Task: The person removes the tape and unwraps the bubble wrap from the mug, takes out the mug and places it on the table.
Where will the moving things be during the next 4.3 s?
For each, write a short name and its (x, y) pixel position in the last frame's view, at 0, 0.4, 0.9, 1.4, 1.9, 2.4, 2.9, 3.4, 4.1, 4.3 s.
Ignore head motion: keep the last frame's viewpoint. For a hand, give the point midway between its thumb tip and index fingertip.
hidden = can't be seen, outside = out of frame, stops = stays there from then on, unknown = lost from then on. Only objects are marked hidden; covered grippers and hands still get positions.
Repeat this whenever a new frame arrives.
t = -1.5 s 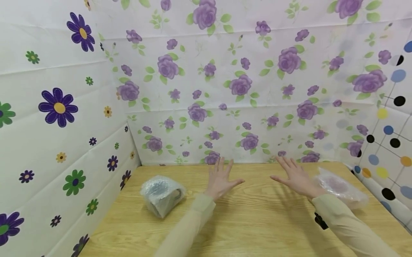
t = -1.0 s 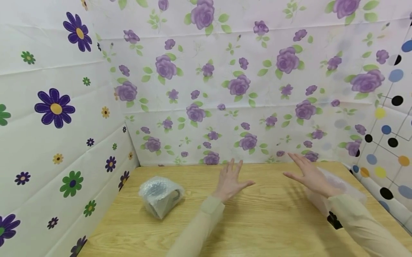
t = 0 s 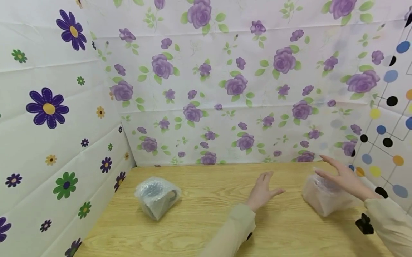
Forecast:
pink mug in bubble wrap: (328, 194) (328, 194) (328, 194) (328, 194) (328, 194) (329, 191) (327, 191) (327, 190) (322, 189) (318, 188)
left hand: (275, 178) (286, 184) (295, 187) (302, 185) (309, 186) (307, 185) (307, 183) (307, 184) (302, 181) (300, 180)
right hand: (315, 161) (327, 169) (336, 175) (338, 180) (338, 184) (337, 185) (336, 185) (336, 185) (330, 182) (327, 181)

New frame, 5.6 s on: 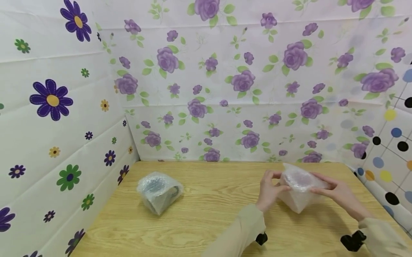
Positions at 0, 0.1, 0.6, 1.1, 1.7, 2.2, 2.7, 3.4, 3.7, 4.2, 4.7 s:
pink mug in bubble wrap: (300, 188) (299, 189) (289, 190) (281, 189) (266, 189) (255, 190) (248, 189) stops
left hand: (282, 179) (281, 179) (271, 181) (263, 181) (249, 181) (238, 182) (232, 182) stops
right hand: (307, 178) (305, 178) (294, 179) (287, 178) (271, 178) (260, 179) (253, 179) (249, 178) stops

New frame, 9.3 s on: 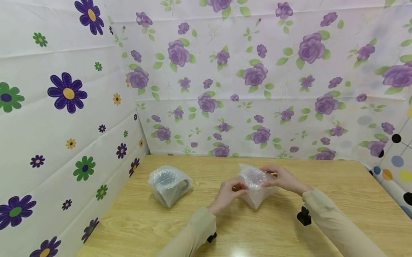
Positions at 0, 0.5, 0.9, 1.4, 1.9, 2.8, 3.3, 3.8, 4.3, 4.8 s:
left hand: (244, 188) (244, 189) (245, 190) (243, 191) (244, 192) (243, 192) (244, 194) (244, 192) (248, 180) (243, 174)

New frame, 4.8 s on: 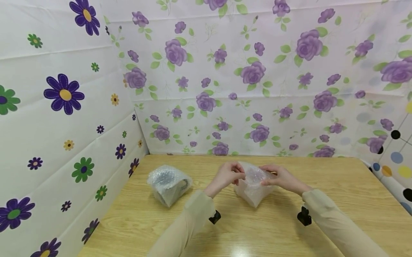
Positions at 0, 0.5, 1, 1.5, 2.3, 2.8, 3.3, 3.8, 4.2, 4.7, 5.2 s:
right hand: (256, 173) (256, 173) (256, 174) (256, 174) (256, 174) (256, 174) (257, 174) (258, 175) (258, 177) (261, 170) (268, 162)

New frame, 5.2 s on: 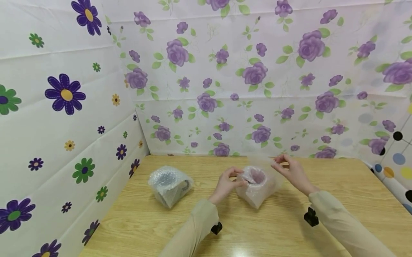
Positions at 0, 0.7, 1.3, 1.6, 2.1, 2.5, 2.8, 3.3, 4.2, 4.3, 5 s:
right hand: (270, 163) (275, 159) (281, 161) (284, 161) (282, 160) (274, 165) (270, 168) (266, 172) (259, 177) stops

